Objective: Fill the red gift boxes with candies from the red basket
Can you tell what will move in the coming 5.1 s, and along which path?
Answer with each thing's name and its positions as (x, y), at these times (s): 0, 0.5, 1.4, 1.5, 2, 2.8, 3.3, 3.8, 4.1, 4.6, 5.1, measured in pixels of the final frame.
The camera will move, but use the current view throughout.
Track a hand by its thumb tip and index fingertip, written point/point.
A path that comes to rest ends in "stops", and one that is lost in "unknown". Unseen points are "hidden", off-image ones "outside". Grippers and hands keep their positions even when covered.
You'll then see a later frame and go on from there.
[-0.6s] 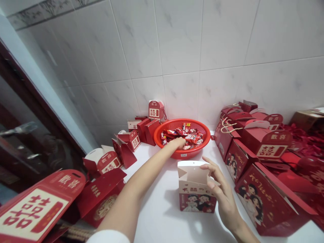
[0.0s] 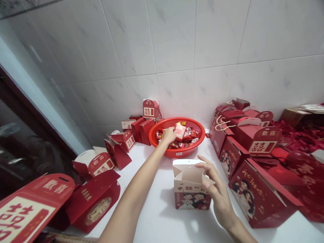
red gift box with cartoon couple: (192, 188) (191, 188) (192, 188) (192, 188) (191, 187) (193, 186) (192, 187) (189, 177) stops
red, black and white snack packet: hidden hidden hidden hidden hidden (174, 138) (174, 133) (174, 123) (188, 144) (193, 147) (191, 154)
left hand: (173, 133)/(176, 132) (182, 150)/(188, 145) (181, 152)/(183, 149) (181, 150)/(183, 146) (181, 139)/(179, 137) (182, 141)/(179, 134) (180, 134)/(176, 130) (180, 123)/(176, 119) (193, 146)/(196, 139) (199, 155)/(202, 149) (195, 162)/(203, 150)
right hand: (204, 179)/(196, 166) (204, 178)/(195, 165) (203, 178)/(195, 167) (204, 178)/(196, 167) (203, 177)/(196, 167) (204, 181)/(197, 163) (202, 178)/(193, 165) (197, 168)/(188, 159) (195, 167)/(188, 154) (195, 166)/(189, 154) (195, 165)/(190, 150)

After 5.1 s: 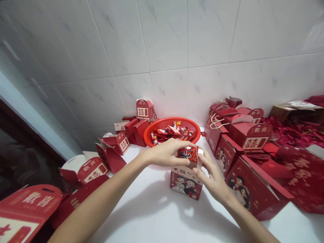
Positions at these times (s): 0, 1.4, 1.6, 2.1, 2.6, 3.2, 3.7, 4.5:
red candy packet with gold print: hidden hidden hidden (170, 135) (170, 133) (170, 133) (188, 161) hidden
left hand: (191, 163)/(200, 149) (163, 149)/(166, 144) (163, 151)/(164, 147) (172, 138)/(167, 139) (169, 134)/(167, 133) (170, 131)/(169, 129) (184, 152)/(190, 154) (185, 141)/(189, 140)
right hand: (192, 166)/(186, 151) (193, 169)/(186, 156) (193, 169)/(186, 157) (194, 169)/(186, 157) (193, 171)/(186, 157) (193, 171)/(187, 155) (192, 170)/(186, 153) (192, 169)/(186, 157)

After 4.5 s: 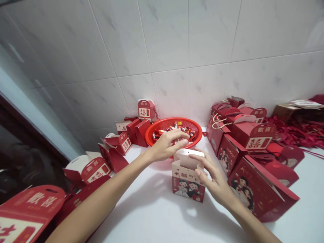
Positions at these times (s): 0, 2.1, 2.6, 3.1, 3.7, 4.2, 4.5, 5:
red gift box with cartoon couple: (189, 178) hidden (320, 181) stops
pinkish-red gift box with gold lettering: (113, 158) (113, 158) (113, 158) (141, 162) (183, 168) (186, 175) (194, 169) (191, 173)
left hand: (188, 141)/(191, 140) (183, 160)/(185, 159) (122, 139)/(131, 136) unknown

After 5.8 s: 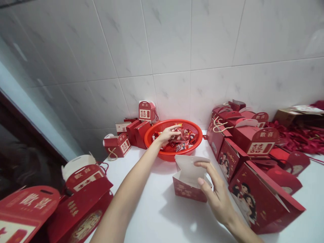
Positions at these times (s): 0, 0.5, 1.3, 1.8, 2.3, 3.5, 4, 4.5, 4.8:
left hand: (182, 134)/(183, 127) (166, 140)/(170, 139) (175, 144)/(178, 144) (183, 153)/(191, 153) (188, 153)/(192, 151) (182, 152)/(184, 152) (175, 139)/(177, 136) (175, 135)/(174, 135) (174, 135)/(173, 134)

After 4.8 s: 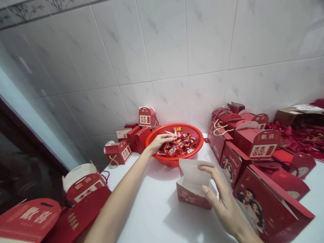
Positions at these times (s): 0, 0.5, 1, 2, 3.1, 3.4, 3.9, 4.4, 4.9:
pinkish-red gift box with gold lettering: (195, 185) (201, 177) (201, 180) (199, 179) (198, 179) (198, 179) (197, 180) (197, 180) (197, 183)
dark red snack packet: hidden (179, 141) (197, 156) (199, 168) (199, 168) (199, 168) (199, 168) (199, 168) hidden
left hand: (175, 140)/(174, 139) (187, 147)/(189, 140) (204, 167)/(215, 155) (174, 139)/(176, 137) (163, 155)/(164, 155) (162, 157)/(165, 155) (163, 155)/(164, 155) (185, 141)/(185, 143) (203, 166)/(203, 164)
right hand: (204, 183)/(199, 170) (209, 173)/(207, 160) (207, 173)/(205, 160) (206, 175)/(203, 163) (205, 170)/(200, 161) (204, 170)/(201, 163) (202, 167)/(199, 167) (204, 165)/(199, 167) (205, 166)/(202, 168)

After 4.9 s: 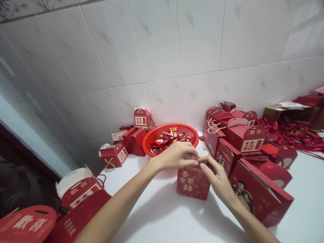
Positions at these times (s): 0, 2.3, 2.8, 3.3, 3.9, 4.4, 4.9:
pinkish-red gift box with gold lettering: (193, 179) hidden (276, 168) stops
red gift box with dark red cord: (80, 190) (80, 190) hidden hidden (180, 192) (176, 186) (176, 185)
left hand: (198, 163)/(198, 161) (150, 156)/(148, 159) unknown

